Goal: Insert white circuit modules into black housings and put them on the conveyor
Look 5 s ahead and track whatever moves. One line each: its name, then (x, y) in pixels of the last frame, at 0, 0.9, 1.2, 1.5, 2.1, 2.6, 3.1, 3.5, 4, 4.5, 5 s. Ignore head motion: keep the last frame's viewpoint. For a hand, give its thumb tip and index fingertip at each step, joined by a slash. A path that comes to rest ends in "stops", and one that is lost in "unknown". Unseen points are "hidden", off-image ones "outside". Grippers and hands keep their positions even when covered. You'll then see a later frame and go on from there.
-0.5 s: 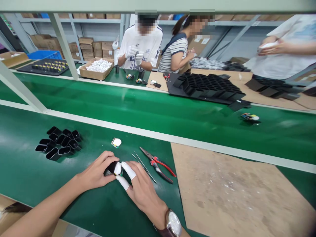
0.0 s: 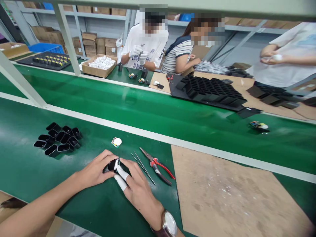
metal tweezers: (144, 169) (144, 169) (144, 169) (128, 162) (122, 164) (122, 164) (123, 166) (123, 169) stops
left hand: (114, 171)/(120, 159) (115, 174)/(121, 167) (113, 170)/(118, 162) (113, 168)/(113, 161) (110, 167)/(112, 163) (111, 168)/(114, 164) (113, 169)/(115, 163) (118, 173)/(122, 164) (118, 174)/(122, 164) (118, 175)/(121, 166) (118, 176)/(121, 167)
right hand: (120, 175)/(115, 169) (124, 175)/(116, 168) (136, 164)/(135, 153) (137, 170)/(130, 164) (134, 177)/(128, 178) (135, 177)/(126, 177) (134, 177)/(130, 183) (134, 177)/(130, 184) (136, 175)/(130, 179) (134, 176)/(128, 182) (134, 174)/(129, 179)

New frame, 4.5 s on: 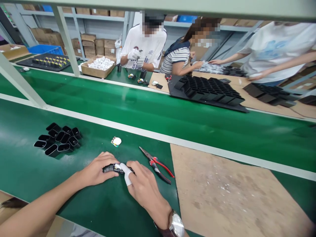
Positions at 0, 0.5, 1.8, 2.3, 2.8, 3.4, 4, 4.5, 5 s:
metal tweezers: (122, 167) (124, 167) (121, 167) (131, 161) (133, 164) (129, 163) (128, 169) (129, 166) (131, 158)
left hand: (118, 174)/(121, 165) (118, 174)/(121, 166) (118, 174)/(121, 166) (117, 174)/(118, 163) (114, 171)/(116, 161) (115, 177)/(116, 161) (115, 170)/(119, 159) (115, 168)/(118, 160) (114, 168)/(118, 161)
right hand: (134, 175)/(128, 181) (133, 173)/(129, 178) (130, 174)/(127, 181) (140, 168)/(132, 163) (122, 174)/(115, 164) (133, 166)/(128, 161) (136, 171)/(130, 171) (139, 168)/(133, 164) (133, 166)/(126, 160)

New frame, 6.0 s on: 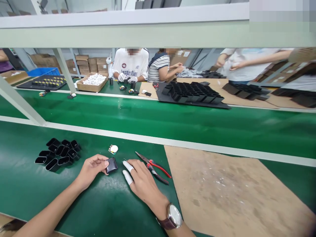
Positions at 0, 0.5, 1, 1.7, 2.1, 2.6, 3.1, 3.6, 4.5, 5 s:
black plastic housing: (111, 165) (117, 152) (102, 124) (172, 134) stops
white circuit module: (113, 156) (109, 140) (103, 122) (173, 133) stops
metal tweezers: (128, 163) (147, 160) (152, 163) (139, 162) (131, 161) stops
black plastic housing: (73, 154) (73, 154) (73, 155) (73, 156) (101, 160) (107, 167) (107, 170) (107, 170) (105, 163) (108, 166)
white circuit module: (114, 149) (114, 149) (114, 149) (114, 149) (116, 160) (116, 163) (117, 163) (116, 163) (118, 167) (116, 167)
left hand: (108, 162)/(109, 161) (108, 149)/(106, 148) (97, 119)/(94, 122) (81, 161)/(80, 162) (104, 165)/(104, 167) (110, 171)/(110, 172) (110, 173)/(110, 174) (109, 173)/(109, 175) (108, 170)/(107, 152) (109, 171)/(112, 155)
right hand: (128, 171)/(123, 163) (143, 167)/(135, 161) (137, 167)/(133, 169) (117, 159)/(116, 153) (120, 163)/(114, 155) (126, 168)/(117, 156) (125, 169)/(118, 159) (121, 167)/(116, 158) (124, 170)/(119, 159) (123, 172)/(119, 159)

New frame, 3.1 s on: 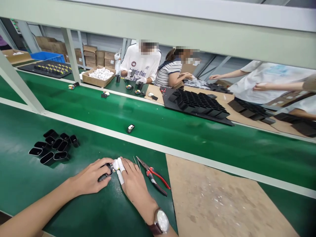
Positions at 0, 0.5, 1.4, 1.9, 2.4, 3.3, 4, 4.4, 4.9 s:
black plastic housing: (105, 172) (106, 172) (105, 164) (108, 168) (108, 169) (109, 171) (105, 176) stops
white circuit module: (116, 165) (116, 165) (118, 171) (117, 172) (117, 171) (115, 172) (111, 173) stops
left hand: (108, 175)/(108, 177) (108, 176)/(107, 177) (106, 172)/(108, 152) (108, 173)/(113, 157) (108, 173)/(115, 159) stops
right hand: (124, 172)/(117, 160) (120, 170)/(116, 160) (124, 175)/(121, 162) (124, 178)/(122, 163) (122, 178)/(121, 162) (121, 179)/(118, 168) (122, 180)/(113, 174) (122, 181)/(111, 171) (122, 181)/(110, 169)

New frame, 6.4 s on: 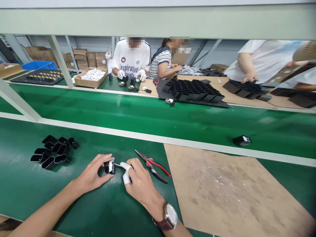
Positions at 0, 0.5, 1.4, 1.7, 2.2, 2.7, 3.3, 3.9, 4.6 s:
metal tweezers: (120, 166) (121, 164) (119, 165) (118, 167) (116, 171) (116, 170) (117, 169) (124, 162) (131, 166)
black plastic housing: (109, 167) (109, 167) (110, 169) (109, 168) (109, 167) (110, 169) (109, 168) (109, 170) (105, 174)
right hand: (130, 170)/(121, 164) (132, 173)/(122, 168) (132, 176)/(123, 177) (131, 177)/(125, 181) (128, 178)/(125, 185) (127, 177)/(124, 185) (129, 177)/(126, 184) (133, 170)/(125, 163) (119, 175)/(112, 170)

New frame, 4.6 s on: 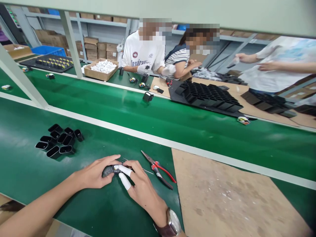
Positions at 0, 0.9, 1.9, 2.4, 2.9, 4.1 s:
metal tweezers: (138, 167) (143, 169) (143, 169) (136, 160) (137, 159) (136, 156)
black plastic housing: (110, 171) (112, 171) (118, 161) (115, 157) (122, 134) (133, 120)
white circuit module: (117, 169) (118, 170) (123, 160) (124, 144) (124, 131) (134, 118)
left hand: (112, 173)/(121, 156) (111, 173)/(119, 161) (115, 155)/(114, 156) (112, 153)/(108, 151) (120, 134)/(117, 131) (111, 129)/(105, 138)
right hand: (125, 175)/(118, 168) (124, 176)/(120, 165) (126, 172)/(124, 158) (144, 169)/(137, 164) (143, 168)/(137, 162) (143, 166)/(137, 159)

